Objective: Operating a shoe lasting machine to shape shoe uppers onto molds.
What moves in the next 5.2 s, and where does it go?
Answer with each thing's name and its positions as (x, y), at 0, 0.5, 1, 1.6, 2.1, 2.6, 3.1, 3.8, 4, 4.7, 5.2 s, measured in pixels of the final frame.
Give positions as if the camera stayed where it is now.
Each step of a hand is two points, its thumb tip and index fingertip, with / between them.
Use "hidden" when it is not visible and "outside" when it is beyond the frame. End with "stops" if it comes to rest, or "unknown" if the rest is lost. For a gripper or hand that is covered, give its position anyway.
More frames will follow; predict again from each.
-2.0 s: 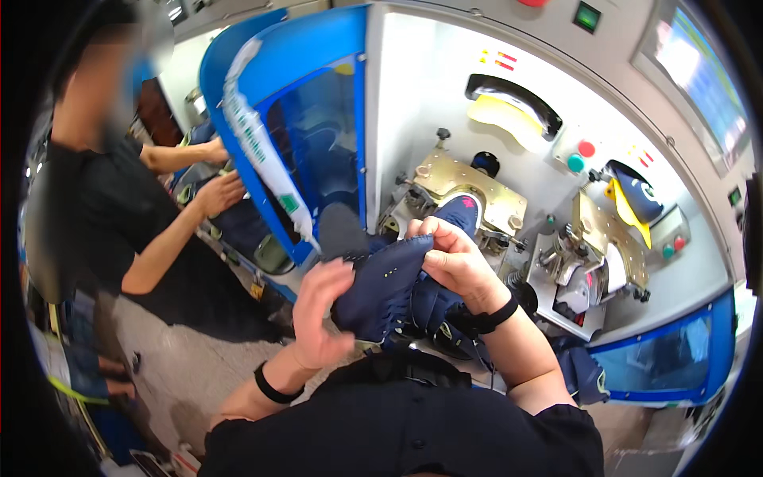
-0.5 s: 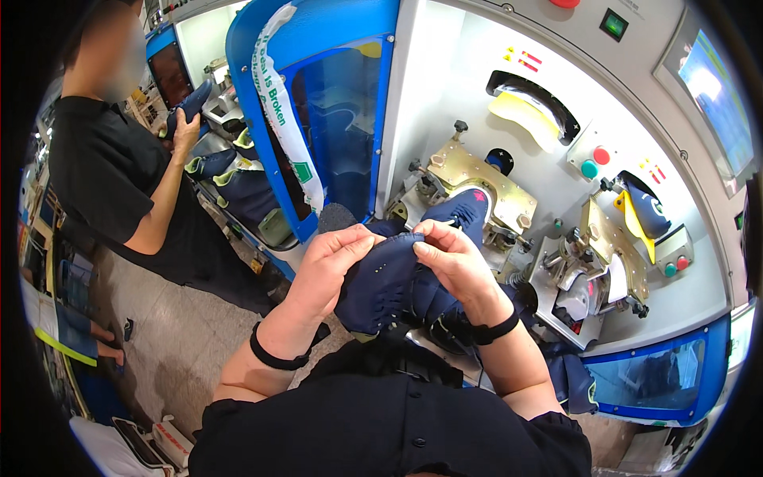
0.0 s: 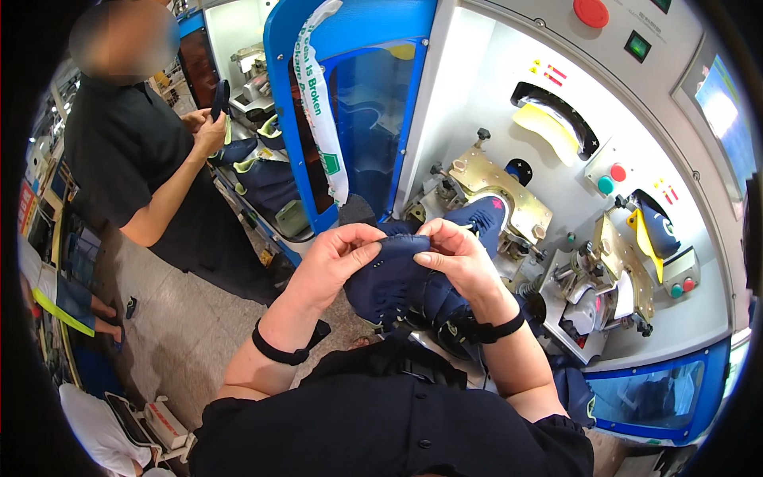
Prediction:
navy shoe upper with attached grey insole: (389, 280) (388, 283) (432, 256) (544, 121) (549, 126) (558, 118) stops
navy shoe upper with lime lining: (658, 231) (658, 231) (658, 231) (658, 231) (658, 231) (658, 231) (654, 239) (587, 320) (583, 316) stops
left hand: (376, 247)/(385, 242) (367, 250)/(381, 242) (400, 266)/(410, 224) (533, 158)/(527, 115) (538, 147)/(532, 100) (553, 134)/(546, 94) (589, 244)/(595, 213) (567, 333)/(566, 338) (567, 333)/(564, 334) (569, 334)/(563, 336) (564, 336)/(558, 341)
right hand: (419, 256)/(420, 242) (419, 265)/(419, 247) (488, 223)/(476, 209) (581, 111)/(575, 104) (584, 209)/(601, 193) (567, 217)/(573, 212) (657, 252)/(666, 252) (576, 347)/(597, 339) (573, 336)/(591, 322) (576, 338)/(590, 326) (571, 328)/(582, 315)

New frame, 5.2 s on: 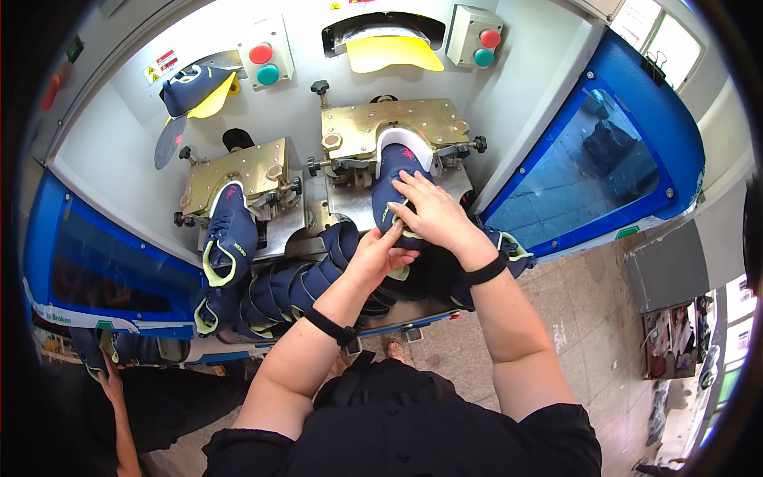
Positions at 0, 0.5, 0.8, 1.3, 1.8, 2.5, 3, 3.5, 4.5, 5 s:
navy shoe upper with lime lining: (342, 242) (342, 242) (342, 242) (376, 261) (386, 236) (395, 59) (394, 34) stops
left hand: (397, 221)/(404, 225) (396, 228)/(402, 238) (390, 229)/(399, 234) (362, 292)/(362, 271) (341, 260)/(382, 260) (293, 203)/(327, 187) (242, 241)/(276, 237) (291, 291)/(305, 300) (217, 268)/(226, 262) (214, 263)/(227, 263)
right hand: (393, 209)/(400, 182) (395, 215)/(398, 182) (396, 215)/(400, 182) (380, 255)/(387, 261) (398, 299)/(381, 281) (420, 91)/(434, 71) (474, 68)/(488, 58) (400, 173)/(390, 173) (306, 356)/(310, 359) (309, 356)/(317, 355)

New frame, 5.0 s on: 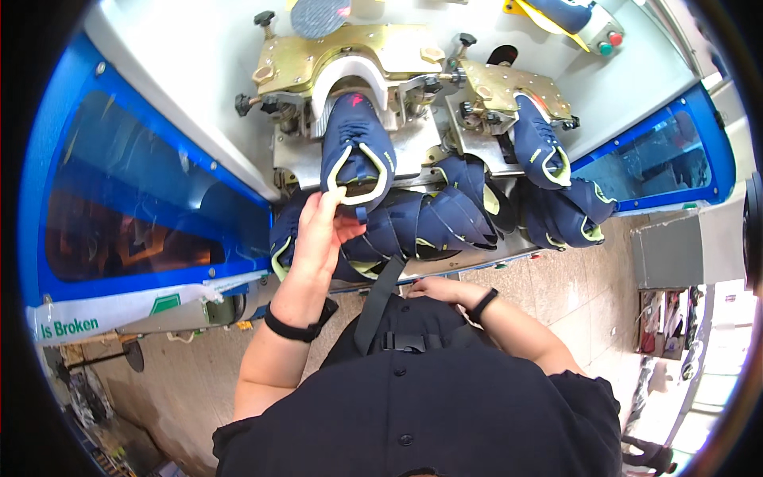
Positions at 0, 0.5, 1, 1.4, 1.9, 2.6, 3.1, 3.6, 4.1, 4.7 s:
navy shoe upper with lime lining: (356, 150) (541, 182) (601, 193) stops
left hand: (338, 187)/(345, 188) (532, 284)/(525, 227) (548, 275)/(551, 260) (484, 245)/(481, 239) (374, 229)/(376, 231) (331, 259)/(331, 262) (448, 268)/(449, 251) (482, 205)/(483, 206) (535, 162)/(513, 163) (682, 337)/(651, 336)
right hand: (407, 299)/(409, 297) (531, 271)/(562, 262) (613, 214)/(617, 208) (560, 221)/(575, 210) outside (450, 244)/(457, 257) (471, 195)/(473, 196) (520, 252)/(513, 264) (533, 255)/(520, 254) (474, 294)/(467, 293)

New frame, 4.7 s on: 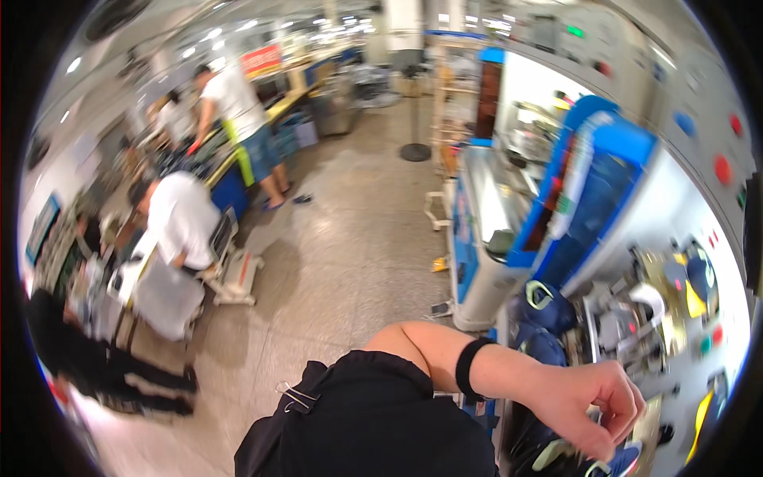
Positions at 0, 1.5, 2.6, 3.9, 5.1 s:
left hand: (603, 458)/(585, 444) (87, 353)/(82, 346) (527, 378)/(523, 386) (580, 460)/(572, 460) (520, 310)/(537, 301)
right hand: (504, 415)/(503, 411) (92, 360)/(101, 364) outside outside outside

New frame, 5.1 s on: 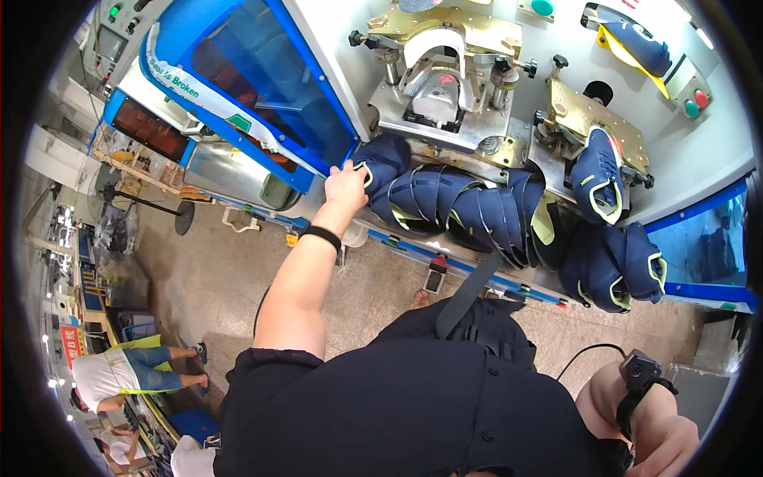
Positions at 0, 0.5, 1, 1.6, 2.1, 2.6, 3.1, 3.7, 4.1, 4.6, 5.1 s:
navy shoe upper with attached grey insole: outside outside outside outside (401, 144) (425, 116) (427, 99) (428, 97) (429, 99) (428, 101) (432, 105)
left hand: (363, 200)/(361, 175) (373, 216)/(356, 197) (366, 210)/(359, 183) (410, 167)/(407, 156) (355, 151)/(382, 126) (412, 145)/(419, 147) (411, 124)/(418, 133) (415, 125)/(423, 132) (416, 126)/(424, 135) (412, 126)/(421, 136) (411, 139)/(421, 146)

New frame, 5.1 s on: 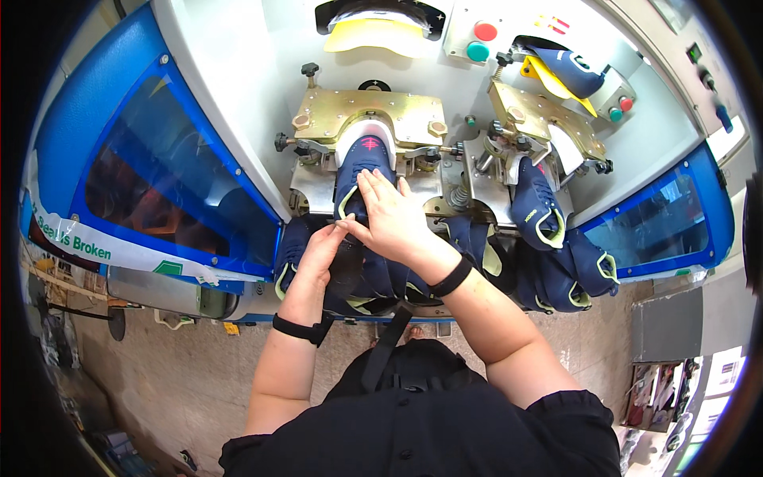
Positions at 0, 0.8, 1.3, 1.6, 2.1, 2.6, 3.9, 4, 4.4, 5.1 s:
navy shoe upper with lime lining: (536, 205) (536, 205) (536, 205) (536, 205) (536, 205) (536, 205) (536, 205) (538, 204) (551, 194) (287, 287)
navy shoe upper with lime lining: (476, 246) (460, 244) (506, 238) (466, 211) (382, 19) (367, 16) (378, 18) stops
left hand: (346, 218)/(354, 220) (406, 289)/(403, 299) (494, 291)/(521, 289) (434, 228)/(447, 206) (304, 286)/(335, 269) (264, 310)/(290, 303) (402, 271)/(418, 283) (425, 271)/(437, 284) (464, 287)/(472, 294) (278, 322)/(264, 303)
right hand: (346, 220)/(367, 173) (467, 235)/(472, 235) (529, 297)/(520, 276) (509, 296)/(517, 289) (394, 47)/(405, 25) (366, 77)/(383, 56) (503, 236)/(512, 225) (532, 248)/(546, 239) (579, 213)/(586, 211) (377, 361)/(370, 353)

